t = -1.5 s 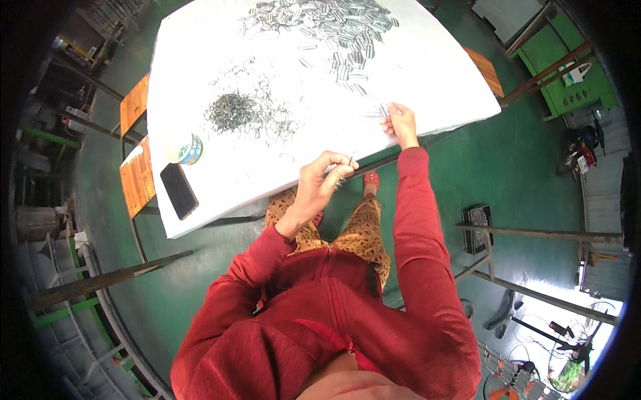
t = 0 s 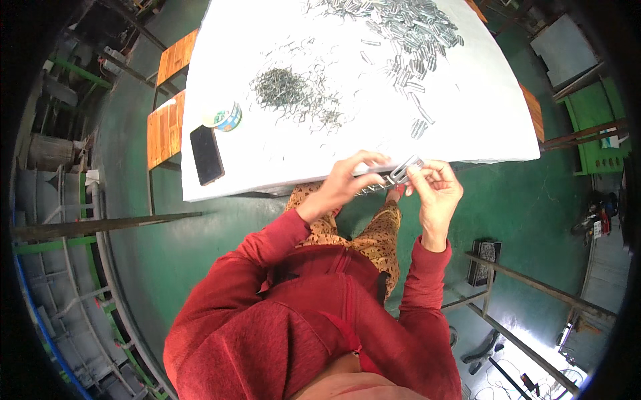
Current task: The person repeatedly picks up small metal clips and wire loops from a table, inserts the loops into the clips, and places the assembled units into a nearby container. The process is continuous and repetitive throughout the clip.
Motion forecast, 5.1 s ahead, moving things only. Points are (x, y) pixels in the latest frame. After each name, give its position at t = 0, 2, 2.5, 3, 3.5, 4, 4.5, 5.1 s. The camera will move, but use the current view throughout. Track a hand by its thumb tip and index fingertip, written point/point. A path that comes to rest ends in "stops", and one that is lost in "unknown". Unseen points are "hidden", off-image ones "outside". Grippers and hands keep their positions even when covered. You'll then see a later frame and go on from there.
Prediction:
long chain of metal clips: (383, 182) (390, 189) (388, 191) (387, 186) (387, 182) (392, 182) (393, 192) (430, 210)
slotted metal clip: hidden (426, 112) (421, 123) (415, 162) hidden hidden hidden hidden
left hand: (382, 177)/(384, 163) (398, 177)/(399, 175) (399, 178)/(401, 176) (405, 180)/(403, 179) (354, 97)/(353, 95) (333, 63)/(333, 57) (403, 151)/(404, 149) (451, 170)/(460, 164)
right hand: (411, 170)/(419, 164) (433, 122)/(434, 114) (429, 123)/(427, 118) (418, 175)/(426, 161) (417, 179)/(425, 167) (413, 180)/(419, 169) (422, 180)/(426, 169) (446, 190)/(456, 171)

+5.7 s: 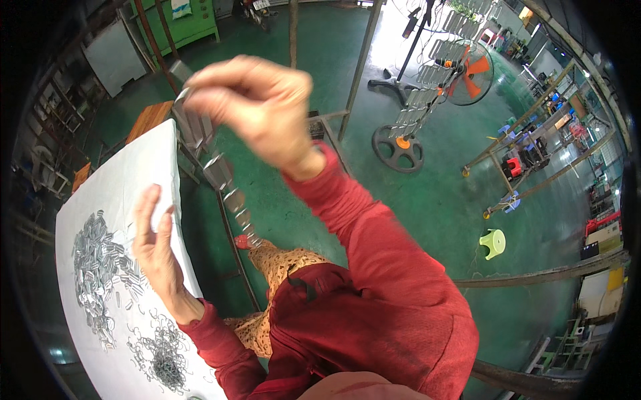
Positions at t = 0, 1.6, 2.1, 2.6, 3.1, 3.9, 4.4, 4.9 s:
left hand: (166, 213)/(159, 191) (193, 257)/(193, 246) (257, 325)/(254, 326) (180, 351)/(179, 349) (139, 337)/(137, 335) (152, 337)/(154, 338) (150, 335)/(151, 338) (141, 326)/(145, 326)
right hand: (199, 98)/(196, 84) outside (163, 236)/(150, 225) (155, 239)/(152, 236) (154, 230)/(155, 234) stops

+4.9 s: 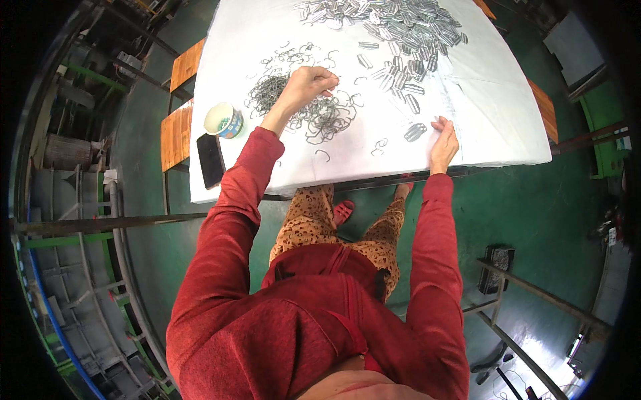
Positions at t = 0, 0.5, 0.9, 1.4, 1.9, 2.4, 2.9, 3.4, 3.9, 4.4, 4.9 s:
short chain of metal clips: hidden hidden hidden hidden hidden (382, 163) (376, 180) (373, 189) (372, 190) (379, 186) (389, 171)
slotted metal clip: hidden hidden hidden hidden hidden (413, 133) (413, 133) (421, 127) (402, 166) (390, 166) hidden
left hand: (335, 80)/(334, 83) (360, 138)/(362, 136) (353, 116)/(353, 113) (320, 83)/(321, 81) (327, 132)/(331, 131) (369, 171)/(373, 169) (371, 173)/(371, 173) (373, 175)/(378, 177) (377, 181)/(380, 181) (381, 182)/(380, 172) (310, 130)/(311, 127)
right hand: (452, 124)/(441, 119) (452, 123)/(442, 117) (451, 127)/(442, 120) (449, 125)/(439, 119) (416, 145)/(409, 128) (392, 162)/(387, 155) (379, 186)/(384, 166) (423, 133)/(424, 116) (409, 157)/(413, 145) (393, 176)/(402, 166) (394, 177)/(400, 173)

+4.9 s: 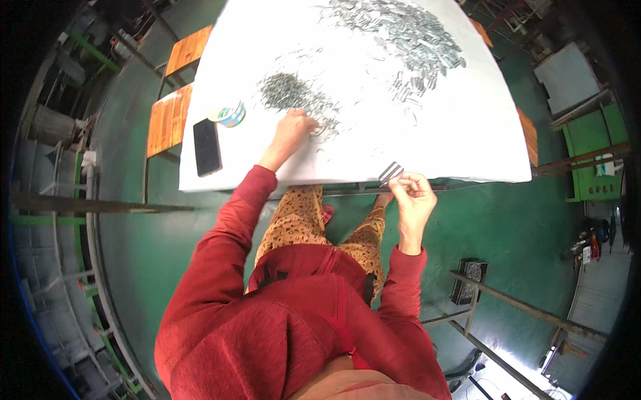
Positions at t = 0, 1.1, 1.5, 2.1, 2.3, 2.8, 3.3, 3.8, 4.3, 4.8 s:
short chain of metal clips: (390, 175) (375, 192) (381, 187) (376, 189) (390, 184) (374, 182) (380, 190) (374, 190) (382, 194) (392, 203)
slotted metal clip: hidden hidden hidden (403, 153) (404, 168) hidden hidden hidden hidden hidden
left hand: (311, 129)/(313, 126) (381, 175)/(380, 176) (380, 181)/(384, 182) (380, 181)/(381, 180) (388, 183)/(388, 182) (342, 144)/(343, 137) (299, 113)/(300, 111) (377, 175)/(378, 175) (351, 140)/(351, 141) (349, 137)/(350, 133)
right hand: (393, 181)/(400, 177) (382, 195)/(385, 185) (414, 155)/(414, 151) (402, 152)/(411, 141) (404, 174)/(414, 158) (396, 176)/(404, 163) (394, 182)/(400, 168) (389, 187)/(391, 173) (400, 192)/(402, 183) (408, 200)/(412, 193)

